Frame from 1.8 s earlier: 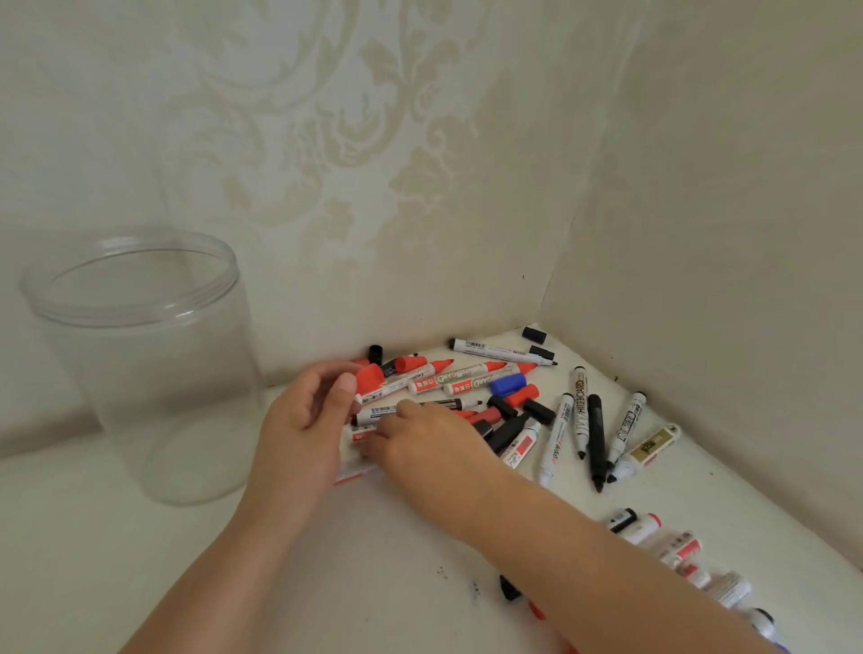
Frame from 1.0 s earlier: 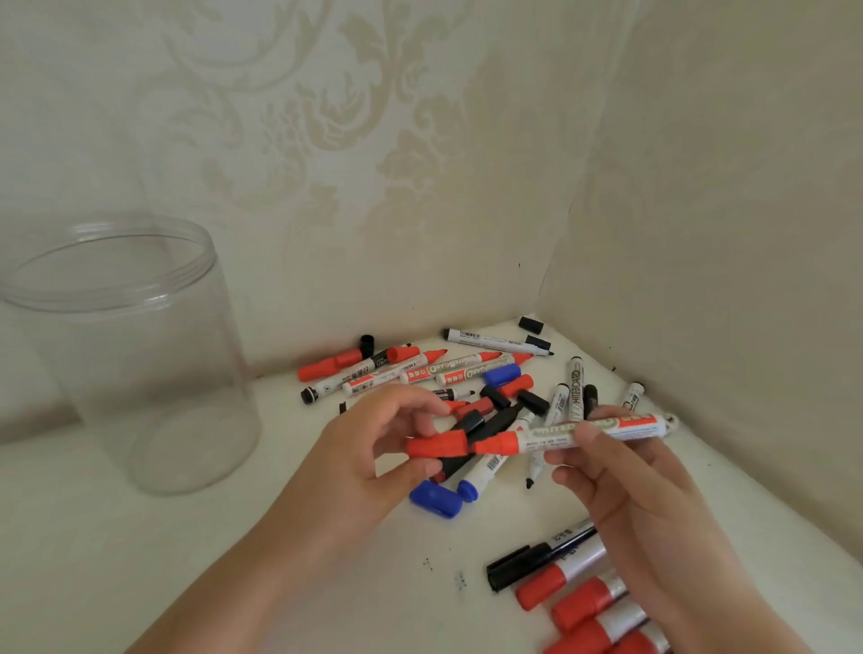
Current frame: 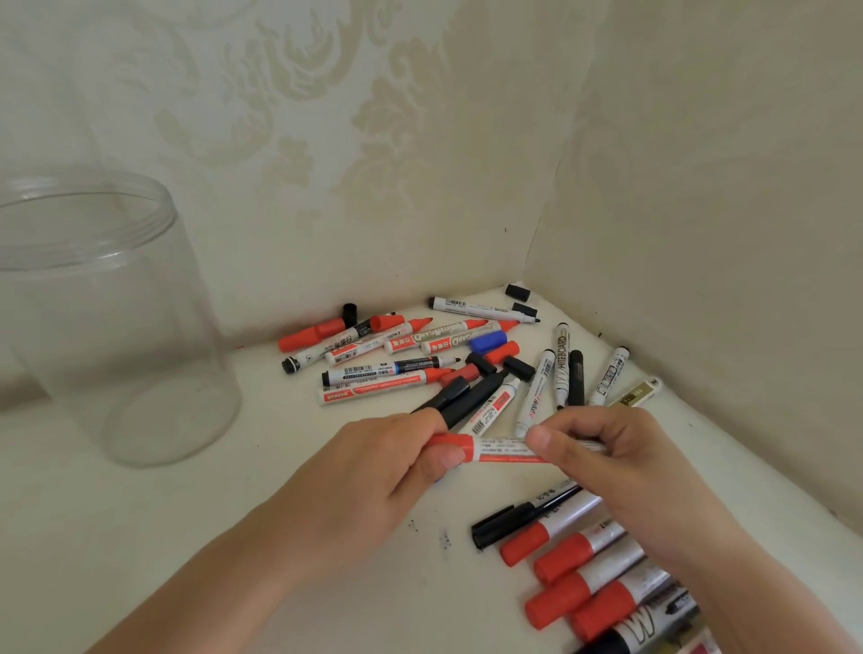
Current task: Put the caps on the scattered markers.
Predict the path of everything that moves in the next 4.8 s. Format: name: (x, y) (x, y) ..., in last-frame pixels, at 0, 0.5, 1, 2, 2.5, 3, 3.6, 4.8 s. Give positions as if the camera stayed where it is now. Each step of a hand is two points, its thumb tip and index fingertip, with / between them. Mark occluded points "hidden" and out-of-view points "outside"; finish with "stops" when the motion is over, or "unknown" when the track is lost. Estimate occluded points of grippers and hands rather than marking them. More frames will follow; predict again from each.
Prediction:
bright red marker cap: (452, 446) (454, 453) (456, 489) (470, 547) stops
white marker with red label and tip: (519, 450) (531, 438) (526, 467) (539, 504) stops
blue marker cap: (415, 462) (415, 462) (415, 462) (396, 392) (379, 384) (416, 407) (427, 434) (471, 465)
white and gold marker with blue end: (494, 407) (494, 407) (494, 407) (474, 440) (557, 425) (552, 399) (522, 426) (542, 449)
left hand: (465, 443)/(447, 463) (484, 464)/(470, 451) (378, 389)/(388, 397) (391, 381)/(409, 362) (373, 382)/(394, 363) (410, 427)/(394, 395) (439, 450)/(435, 421) (493, 468)/(486, 478)
right hand: (531, 430)/(516, 457) (527, 446)/(515, 434) (538, 452)/(517, 454) (481, 442)/(435, 389) (517, 425)/(496, 402) (574, 394)/(583, 386) (533, 407)/(534, 412) (554, 394)/(575, 445)

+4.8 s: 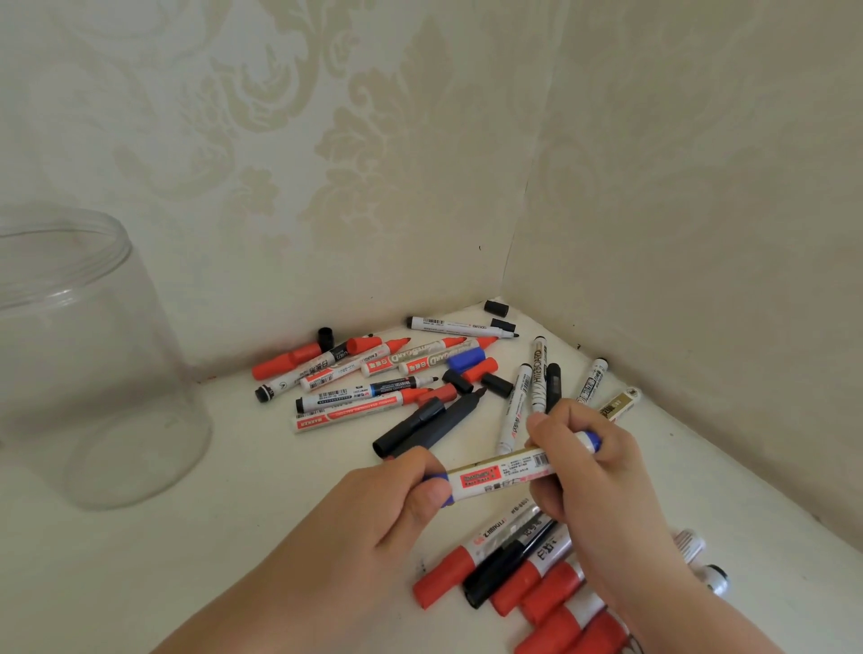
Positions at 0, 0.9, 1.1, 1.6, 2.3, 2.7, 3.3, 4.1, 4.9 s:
blue marker cap: (440, 490) hidden hidden (444, 542) stops
white and gold marker with blue end: (512, 469) (487, 511) (475, 518) (505, 499) stops
white whiteboard marker with black tip: (515, 409) (515, 409) (515, 409) (515, 409) (512, 389) (509, 421) (505, 420) (489, 442) (478, 442)
black marker cap: (391, 441) (391, 441) (391, 441) (391, 441) (391, 441) (384, 433) (391, 425) (420, 460) (410, 448)
left hand: (459, 493)/(458, 502) (474, 551)/(456, 520) (485, 534)/(474, 517) (403, 461)/(404, 468) (375, 431)/(391, 403) (386, 424)/(398, 384) (401, 433)/(389, 409) (437, 471)/(441, 431) (441, 456)/(448, 452)
right hand: (525, 411)/(546, 463) (533, 431)/(526, 431) (468, 494)/(459, 478) (526, 431)/(498, 427) (488, 393)/(475, 378) (521, 426)/(501, 389) (515, 440)/(493, 403) (510, 441)/(479, 415) (489, 451)/(467, 417)

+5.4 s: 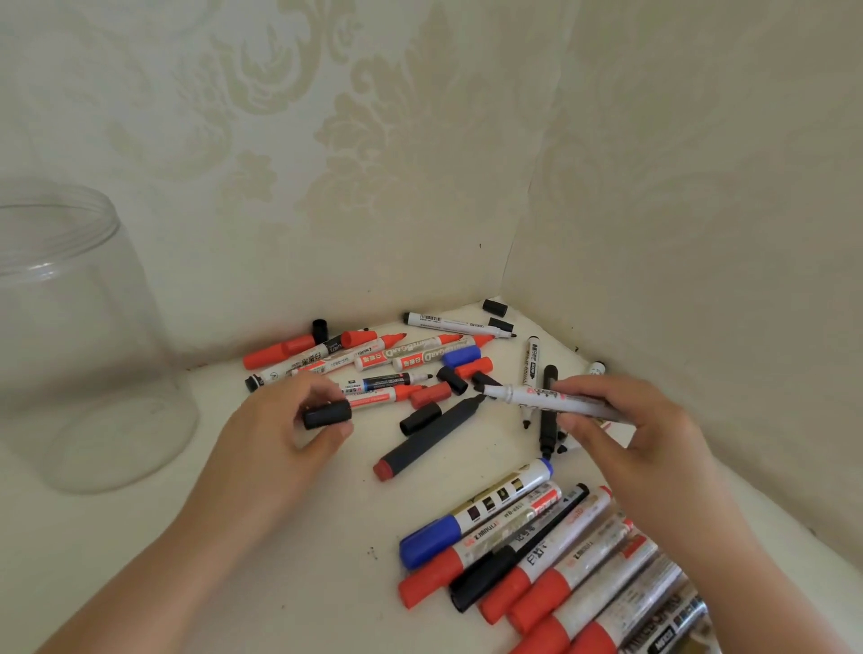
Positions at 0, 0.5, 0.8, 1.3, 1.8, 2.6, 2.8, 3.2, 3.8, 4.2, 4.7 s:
white whiteboard marker with black tip: (550, 401) (554, 405) (573, 399) (516, 414) (482, 427) (473, 457) (470, 457) (453, 444) (225, 587) (300, 566) (300, 566)
black marker cap: (326, 414) (358, 429) (353, 443) (343, 473) (343, 473) (343, 473) (343, 473) (343, 473) (343, 473) (339, 470) (378, 410)
black marker cap: (421, 418) (421, 418) (429, 415) (369, 391) (376, 426) (409, 460) (408, 459) (356, 402) (285, 423) (305, 425) (333, 427)
dark gray marker with red end: (429, 438) (429, 438) (429, 438) (429, 438) (429, 438) (429, 438) (429, 438) (429, 438) (429, 438) (429, 438) (453, 488)
left hand: (350, 422)/(350, 404) (388, 416)/(401, 387) (443, 405)/(441, 373) (383, 405)/(376, 378) (394, 454)/(373, 418) (411, 468)/(425, 463) (411, 464)/(417, 472) (377, 403)/(384, 385) (324, 405)/(307, 401) (352, 492)/(360, 446) (396, 417)/(390, 401)
right hand: (556, 417)/(550, 392) (556, 423)/(543, 392) (571, 416)/(561, 387) (525, 429)/(513, 399) (512, 442)/(490, 408) (496, 459)/(469, 427) (496, 456)/(468, 430) (475, 466)/(448, 415) (485, 467)/(463, 454) (592, 403)/(563, 390) (486, 482)/(460, 455)

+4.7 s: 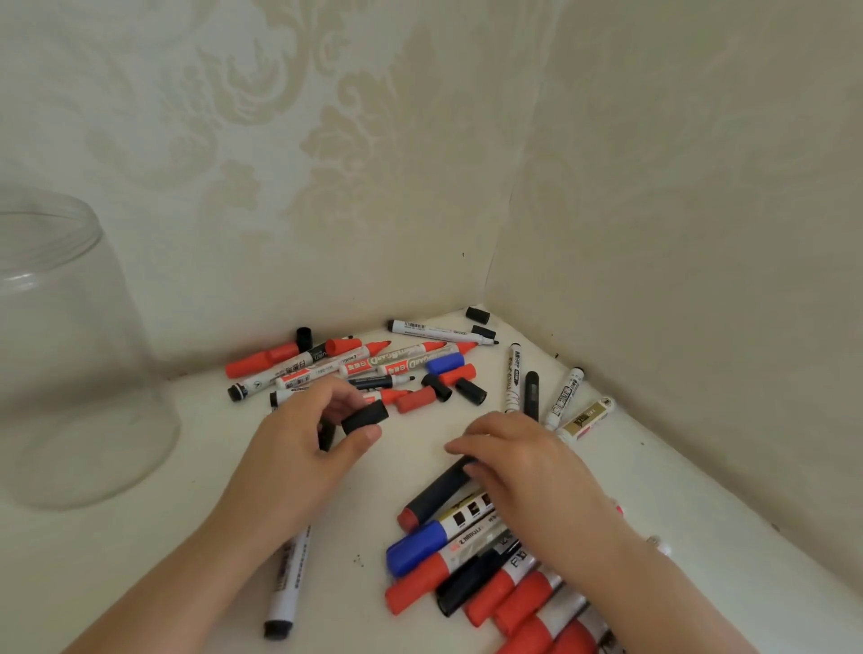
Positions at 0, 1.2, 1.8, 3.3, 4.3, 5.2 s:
black marker cap: (364, 418) (346, 433) (383, 445) (409, 482) stops
dark gray marker with red end: (438, 494) (550, 392) (582, 390) (528, 389) (498, 437) (492, 414)
dull red marker cap: (415, 399) (415, 399) (415, 399) (388, 420) (422, 462) (398, 425)
left hand: (382, 424)/(376, 408) (356, 446)/(360, 427) (386, 441)/(385, 422) (415, 429)/(411, 386) (445, 480)/(433, 468) (429, 434)/(423, 447)
right hand: (470, 487)/(445, 461) (558, 381)/(557, 380) (570, 366)/(566, 382) (531, 371)/(514, 385) (509, 400)/(501, 439) (508, 385)/(476, 409)

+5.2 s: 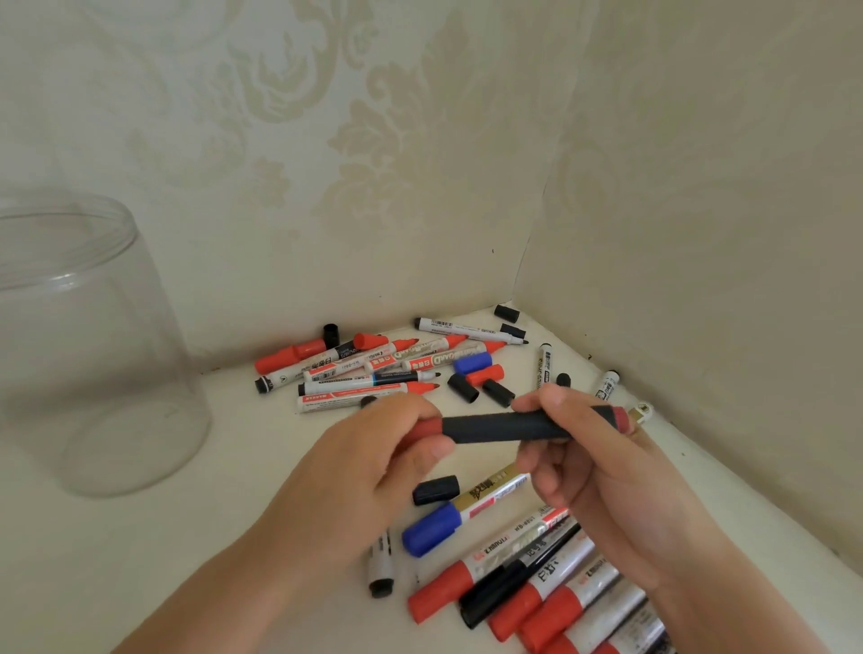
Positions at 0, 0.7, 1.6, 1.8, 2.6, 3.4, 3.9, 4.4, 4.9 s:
black marker cap: (436, 490) (436, 490) (436, 490) (436, 490) (425, 461) (417, 437) stops
dark gray marker with red end: (523, 426) (347, 522) hidden hidden hidden hidden hidden (322, 551) (322, 551)
dull red marker cap: (423, 430) (356, 423) hidden hidden hidden hidden hidden hidden (368, 414)
white and gold marker with blue end: (636, 415) (636, 415) (607, 453) (626, 442) (619, 406) (485, 308) (461, 336) (527, 438) (517, 460)
blue marker cap: (472, 363) (472, 363) (472, 363) (472, 363) (472, 363) (465, 366) (419, 401) (420, 428) (448, 461)
left hand: (455, 441)/(449, 453) (380, 428)/(377, 398) (447, 482)/(468, 474) (448, 483)/(458, 458) (435, 464)/(438, 451) (392, 436)/(422, 424) (445, 442)/(433, 374) (425, 442)/(434, 425) (468, 477)/(472, 457)
right hand: (540, 392)/(505, 416) (382, 498)/(379, 444) (638, 442)/(590, 405) (620, 430)/(603, 416) (608, 391)/(585, 382) (452, 352)/(487, 345) (409, 378)/(448, 386) (528, 461)/(518, 447) (524, 494)/(513, 438)

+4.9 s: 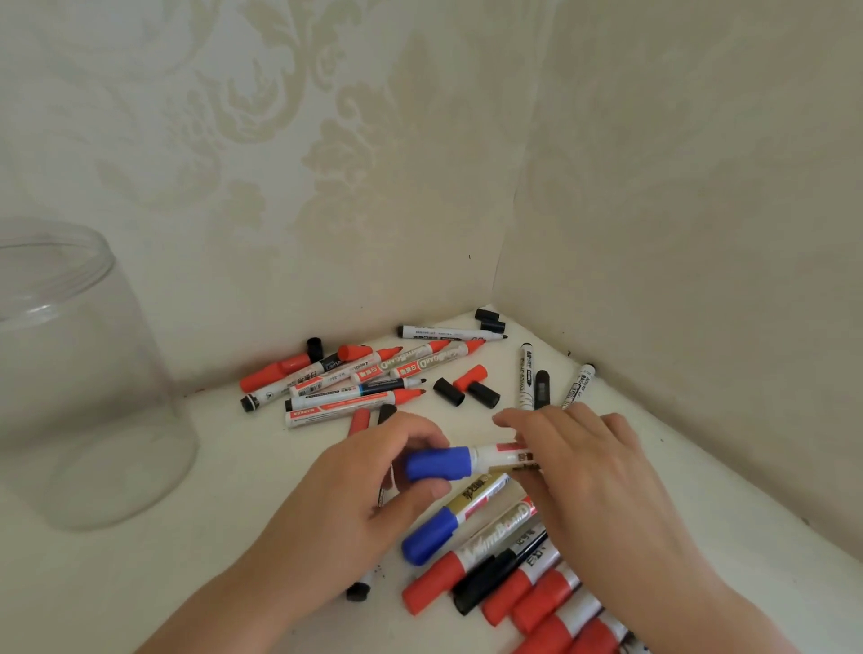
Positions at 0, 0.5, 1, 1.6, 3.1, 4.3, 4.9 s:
black marker cap: (407, 443) (407, 443) (407, 443) (407, 443) (441, 418) (457, 450) (437, 410)
white and gold marker with blue end: (504, 457) (521, 470) (543, 435) (379, 499) (380, 528) stops
blue marker cap: (438, 464) (438, 464) (464, 400) (374, 423) (390, 416) stops
slim black marker: (542, 390) (542, 390) (542, 390) (542, 390) (548, 403) (542, 443) (512, 437)
left hand: (459, 478)/(461, 458) (452, 484)/(454, 478) (398, 435)/(397, 403) (371, 437)/(406, 403) (470, 445)/(467, 402) (487, 467)/(471, 453) (367, 378)/(385, 381)
right hand: (514, 491)/(500, 437) (492, 497)/(482, 466) (526, 437)/(508, 407) (351, 562)/(365, 480) (567, 427)/(544, 411) (551, 453)/(523, 443) (478, 461)/(457, 430)

